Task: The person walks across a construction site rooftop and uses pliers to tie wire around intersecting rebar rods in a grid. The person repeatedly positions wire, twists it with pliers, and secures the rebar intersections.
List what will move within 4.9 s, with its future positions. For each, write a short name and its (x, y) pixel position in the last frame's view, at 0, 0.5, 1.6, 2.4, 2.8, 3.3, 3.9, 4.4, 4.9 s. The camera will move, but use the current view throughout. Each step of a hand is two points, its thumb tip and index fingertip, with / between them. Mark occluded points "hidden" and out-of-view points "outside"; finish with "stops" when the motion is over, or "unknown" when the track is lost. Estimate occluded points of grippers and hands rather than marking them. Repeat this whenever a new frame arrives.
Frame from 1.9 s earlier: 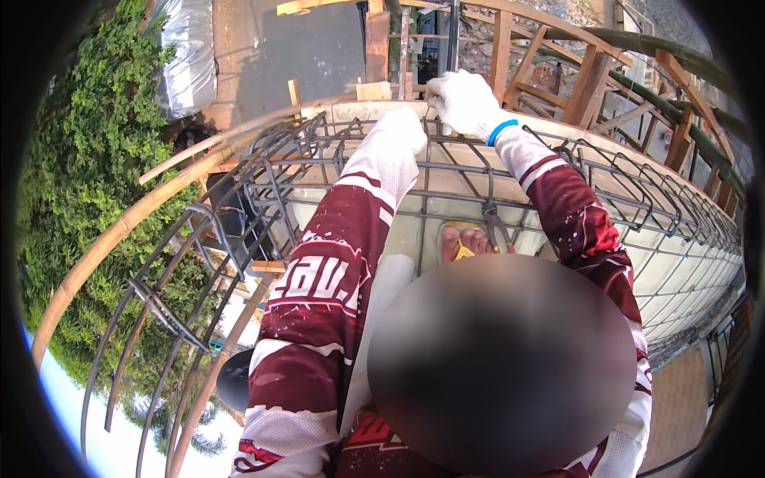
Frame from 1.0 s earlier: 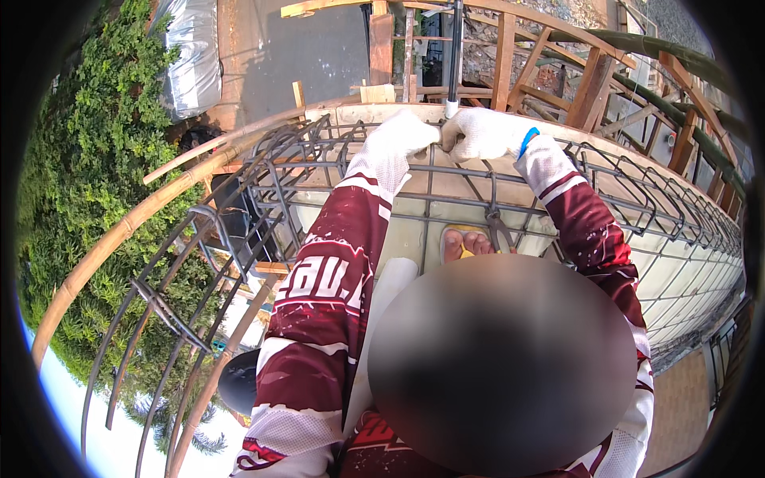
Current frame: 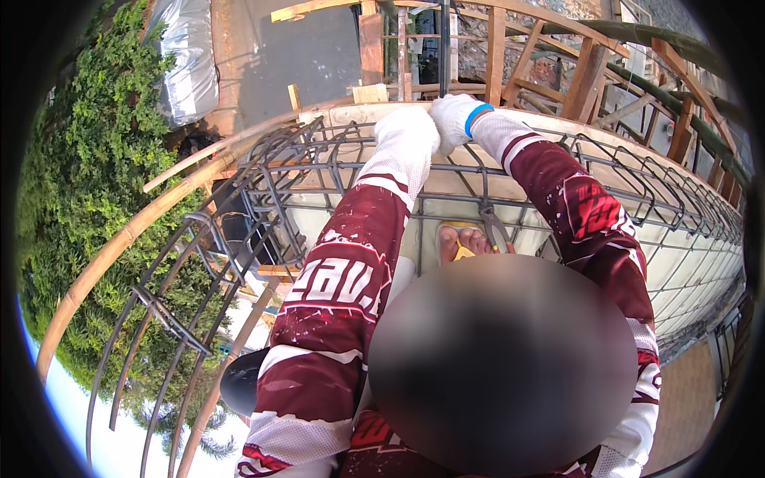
thin tie wire: hidden hidden hidden (416, 123) (415, 126) (419, 129) (424, 133) (437, 128) (437, 128)
left hand: (426, 137)/(414, 130) (428, 137)/(416, 130) (427, 135)/(413, 133) (408, 147)/(406, 148) (392, 121)/(390, 124) (421, 77)/(425, 67) (350, 118)/(339, 98) (325, 123)/(313, 126) (326, 120)/(314, 127)
right hand: (452, 149)/(446, 133) (446, 142)/(445, 138) (433, 122)/(442, 120) (424, 121)/(419, 119) (425, 127)/(421, 122) (420, 124)/(415, 123) (428, 124)/(438, 121) (486, 196)/(489, 189) (500, 274)/(516, 228)

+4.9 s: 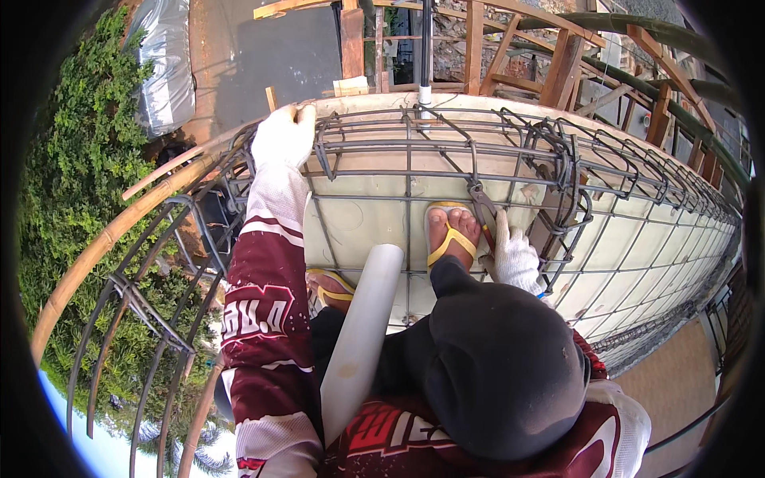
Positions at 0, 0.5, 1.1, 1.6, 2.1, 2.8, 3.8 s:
red-handled pliers: (488, 217) (518, 213) (458, 93) (442, 88) (438, 86) (440, 75) (436, 79)
right hand: (490, 258)/(503, 210) (537, 264)/(538, 249) (493, 87)/(479, 79) (467, 66)/(456, 63) (452, 66)/(456, 60) (451, 63)/(453, 47) (452, 58)/(446, 44)

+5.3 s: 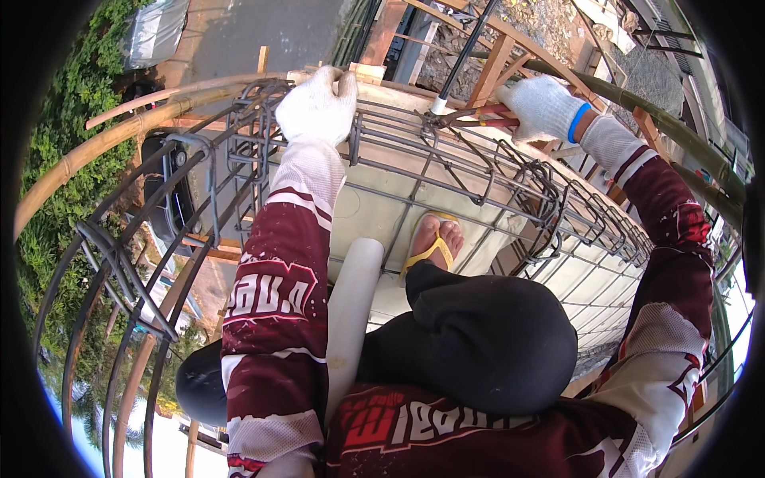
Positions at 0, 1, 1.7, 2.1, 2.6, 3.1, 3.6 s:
red-handled pliers: (476, 117) (480, 117) (479, 116) (472, 102) (477, 115) (474, 111) (473, 103)
right hand: (508, 124)/(516, 105) (498, 109)/(522, 126) (499, 112)/(520, 118) (500, 91)/(483, 67) (512, 131)/(521, 113) (501, 117)/(525, 120) (490, 101)/(499, 94)

